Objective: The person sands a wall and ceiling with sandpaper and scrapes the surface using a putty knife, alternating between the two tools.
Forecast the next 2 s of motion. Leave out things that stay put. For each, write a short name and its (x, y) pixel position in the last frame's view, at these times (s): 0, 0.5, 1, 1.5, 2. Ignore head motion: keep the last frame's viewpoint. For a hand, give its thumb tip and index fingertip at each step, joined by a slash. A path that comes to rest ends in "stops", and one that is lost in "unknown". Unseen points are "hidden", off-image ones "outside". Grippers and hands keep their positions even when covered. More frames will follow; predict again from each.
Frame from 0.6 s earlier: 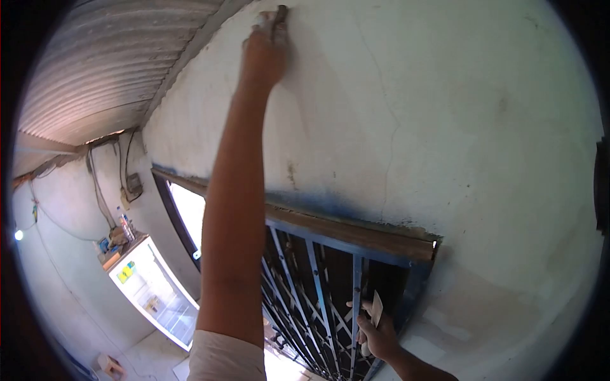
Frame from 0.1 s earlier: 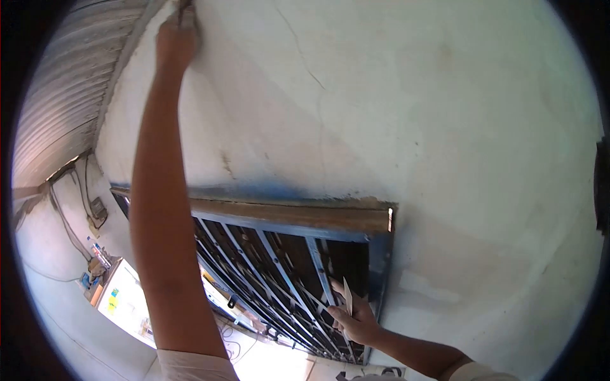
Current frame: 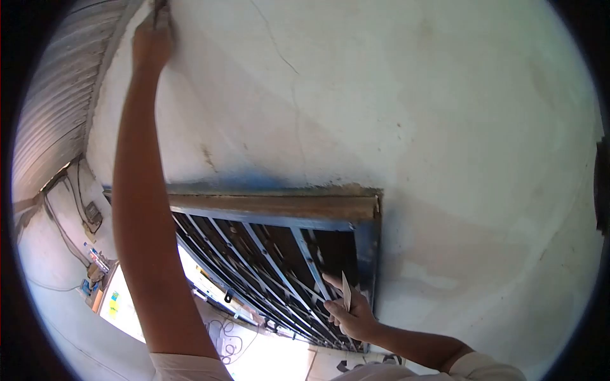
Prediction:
folded sandpaper sheet: (160, 6) (161, 33) (215, 91) (209, 97) (207, 46)
metal putty knife: (345, 302) (435, 279) (401, 277) (396, 273) (397, 275)
left hand: (162, 11)/(155, 13) (168, 40)/(160, 36) (225, 117)/(213, 89) (225, 116)/(217, 84) (226, 69)/(216, 33)
right hand: (328, 303)/(327, 278) (412, 283)/(405, 274) (378, 284)/(372, 274) (386, 281)/(372, 272) (391, 281)/(373, 276)

